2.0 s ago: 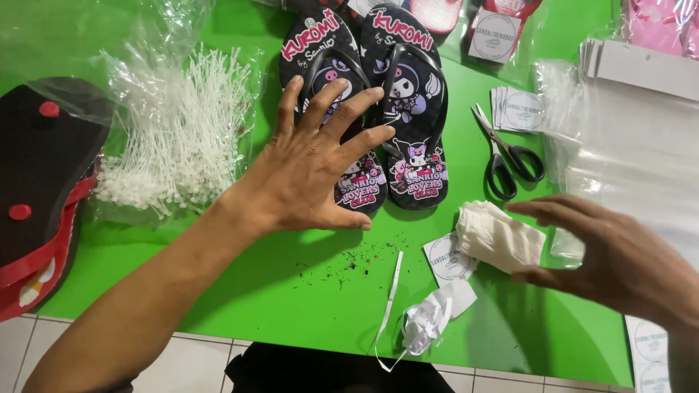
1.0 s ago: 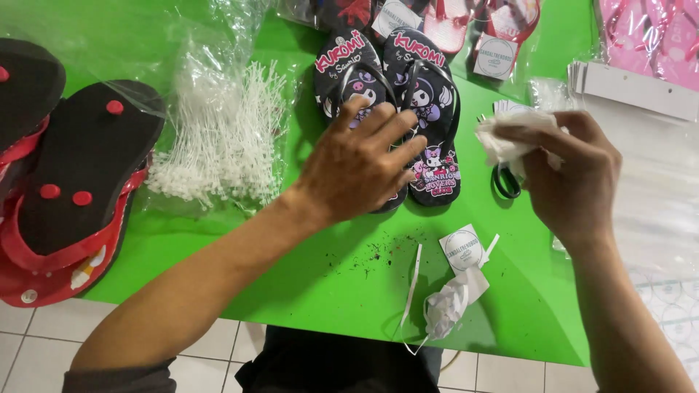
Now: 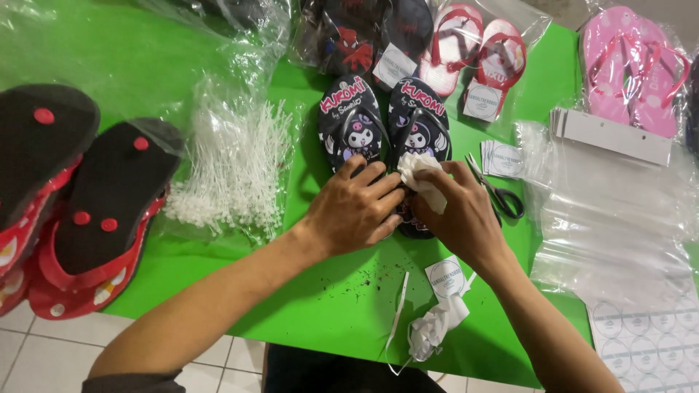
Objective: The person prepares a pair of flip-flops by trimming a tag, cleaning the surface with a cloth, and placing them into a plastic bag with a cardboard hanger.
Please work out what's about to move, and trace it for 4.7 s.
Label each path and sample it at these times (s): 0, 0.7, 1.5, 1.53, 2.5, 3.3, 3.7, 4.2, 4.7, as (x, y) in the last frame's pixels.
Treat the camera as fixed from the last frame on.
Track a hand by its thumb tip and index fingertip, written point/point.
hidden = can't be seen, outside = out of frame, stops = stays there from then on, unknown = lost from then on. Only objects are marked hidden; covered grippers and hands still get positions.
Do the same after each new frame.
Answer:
white wiping cloth: (421, 177) (414, 240) (404, 177) (390, 172) (337, 96) (411, 84) (455, 134) (481, 162) (435, 207)
left hand: (399, 216)/(397, 195) (398, 212)/(404, 185) (348, 131)/(362, 105) (342, 128)/(354, 97) (398, 202)/(404, 170) (398, 199)/(416, 163) (401, 203)/(416, 164) (400, 203)/(415, 163) (386, 181)/(418, 158)
right hand: (420, 199)/(416, 176) (426, 252)/(417, 236) (419, 194)/(404, 182) (407, 189)/(390, 177) (362, 86)/(343, 96) (431, 85)/(418, 83) (471, 135)/(458, 133) (493, 174)/(480, 160) (453, 220)/(440, 215)

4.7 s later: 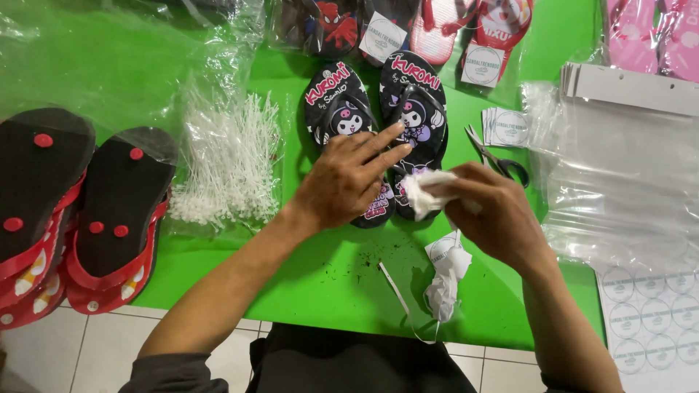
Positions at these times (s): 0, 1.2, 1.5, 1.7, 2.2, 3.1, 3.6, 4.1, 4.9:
pair of black Kuromi flip-flops: (379, 133) (381, 132) (327, 147) (263, 156) (322, 132) (374, 140) (364, 144) (387, 154) (373, 170)
white wiping cloth: (428, 191) (505, 137) (424, 218) (364, 278) (344, 276) (462, 239) (380, 315) (389, 282) (510, 295)
left hand: (376, 169)/(407, 142) (350, 87)/(343, 93) (206, 45)/(195, 81) (154, 50)/(140, 96) (248, 49)/(247, 44) (339, 74)/(326, 73) (327, 77)/(319, 59) (370, 94)/(357, 95) (385, 139)/(374, 124)
right hand: (446, 203)/(432, 199) (489, 137)/(491, 115) (394, 151)/(398, 155) (363, 224)/(354, 221) (356, 245)/(345, 252) (447, 209)/(431, 208) (376, 298)/(366, 295) (402, 238)/(378, 246) (523, 284)/(501, 269)

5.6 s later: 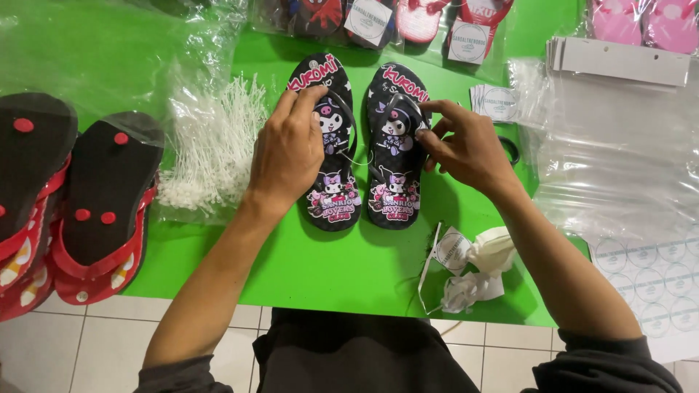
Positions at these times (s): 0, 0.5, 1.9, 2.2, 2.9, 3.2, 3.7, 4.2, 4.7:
pair of black Kuromi flip-flops: (360, 142) (368, 147) (369, 158) stops
clear plastic bag with cardboard hanger: (623, 136) (623, 136) (623, 136) (623, 136) (611, 135) (596, 136) (610, 131) (673, 83) (568, 82)
left hand: (314, 118)/(330, 92) (352, 135)/(344, 101) (401, 219)/(399, 155) (401, 215)/(402, 157) (390, 179)/(378, 122) (390, 181)/(379, 125) (389, 182)/(378, 128) (409, 161)/(400, 114) (407, 28)/(425, 37)
right hand: (425, 135)/(417, 108) (424, 141)/(422, 108) (407, 205)/(409, 182) (450, 188)/(451, 159) (614, 90)/(627, 42) (616, 89)/(633, 43) (617, 85)/(644, 57) outside (492, 110)/(495, 120)

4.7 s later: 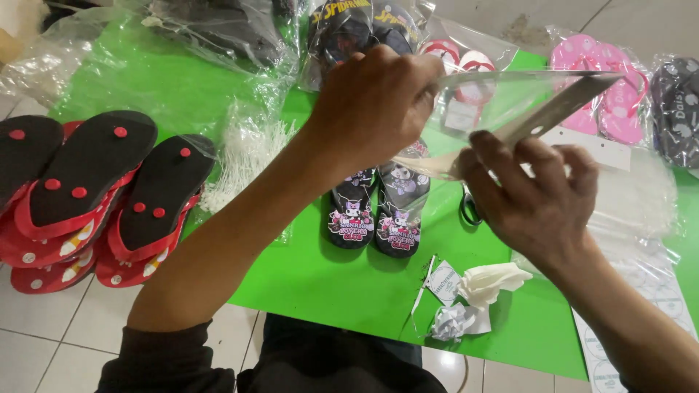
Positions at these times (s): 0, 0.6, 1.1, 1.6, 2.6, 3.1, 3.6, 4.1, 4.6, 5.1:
pair of black Kuromi flip-flops: (378, 194) (378, 194) (378, 194) (378, 194) (386, 196) (397, 203) (440, 219) (440, 211) (425, 182) (408, 183)
clear plastic bag with cardboard hanger: (508, 118) (487, 99) (445, 97) (424, 82) (404, 79) (400, 81) (401, 137) (392, 152) (386, 133) (380, 135)
left hand: (417, 87)/(428, 94) (402, 83)/(418, 55) (414, 89)/(447, 77) (398, 98)/(409, 77) (364, 71)/(366, 52) (355, 77)/(360, 60) (370, 141)/(384, 124) (403, 189)/(403, 188) (383, 171)/(379, 162) (397, 221)/(361, 146)
right hand: (472, 146)/(473, 152) (398, 168)/(400, 157) (384, 170)/(393, 159) (394, 131)/(391, 131) (400, 185)/(387, 173) (405, 200)/(395, 183) (458, 228)/(462, 218) (427, 194)/(433, 185) (424, 173)/(429, 165) (419, 170)/(420, 164)

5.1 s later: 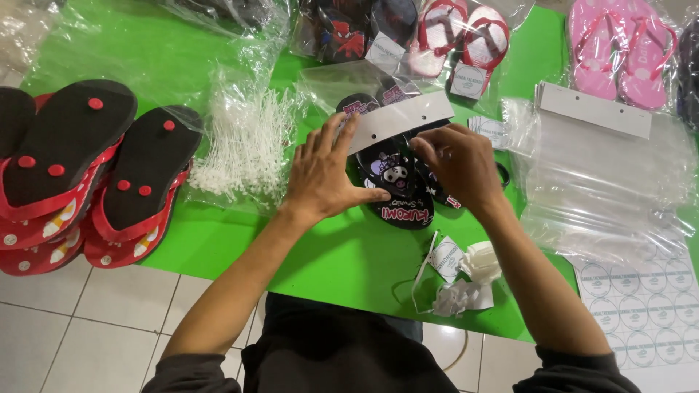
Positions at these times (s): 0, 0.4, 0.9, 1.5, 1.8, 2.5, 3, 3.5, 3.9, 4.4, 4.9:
pair of black Kuromi flip-flops: (406, 155) (410, 155) (383, 151) (377, 136) (382, 146) (388, 149) (391, 150) (385, 118) (380, 110) (373, 117) (372, 117)
clear plastic bag with cardboard hanger: (374, 100) (378, 101) (369, 103) (359, 101) (366, 110) (381, 115) (385, 114) (387, 108) (381, 102) (373, 112) (370, 111)
left hand: (394, 196)/(355, 115) (394, 196)/(353, 114) (371, 203)/(342, 112) (349, 166)/(336, 108) (340, 172)/(344, 127) (388, 142)/(392, 144) (391, 136)/(399, 140) (396, 142)/(395, 153) (412, 150)/(414, 157) (406, 165)/(408, 171) (396, 173)/(399, 159)
right hand: (418, 141)/(419, 134) (437, 131)/(430, 91) (428, 196)/(419, 124) (430, 207)/(427, 146) (398, 226)/(416, 154) (382, 221)/(407, 164) (392, 246)/(403, 190) (418, 180)/(423, 180) (422, 171)/(428, 171) (414, 180)/(424, 185) (409, 184)/(411, 191)

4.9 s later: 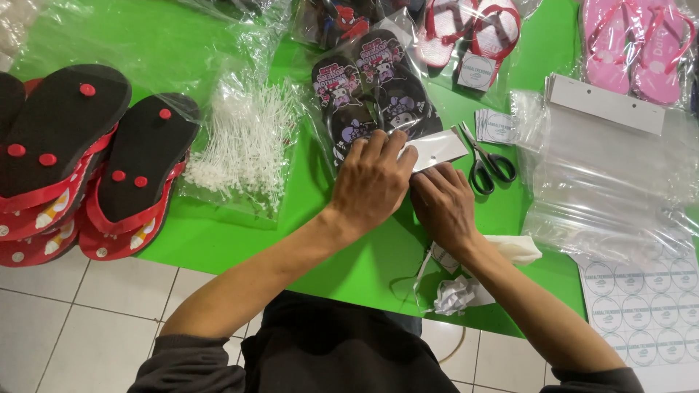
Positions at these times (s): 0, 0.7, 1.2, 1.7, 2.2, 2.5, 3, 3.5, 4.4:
pair of black Kuromi flip-flops: (377, 109) (369, 119) (370, 116) (369, 113) (372, 104) (371, 105) (368, 109) (367, 118) (389, 138)
clear plastic bag with cardboard hanger: (375, 104) (369, 112) (372, 112) (370, 109) (374, 103) (373, 105) (369, 109) (367, 119) (389, 140)
left hand: (401, 168)/(404, 154) (410, 165)/(419, 159) (387, 181)/(403, 149) (394, 189)/(401, 138) (398, 189)/(386, 126) (400, 189)/(384, 127) (398, 190)/(384, 127) (404, 207)/(377, 155) (335, 86)/(331, 96)
right hand: (414, 180)/(416, 187) (393, 209)/(407, 196) (395, 186)/(407, 182) (405, 181)/(408, 178) (411, 176)/(413, 171) (413, 171)/(419, 169) (400, 172)/(412, 104) (399, 185)/(413, 131) (435, 184)/(451, 138)

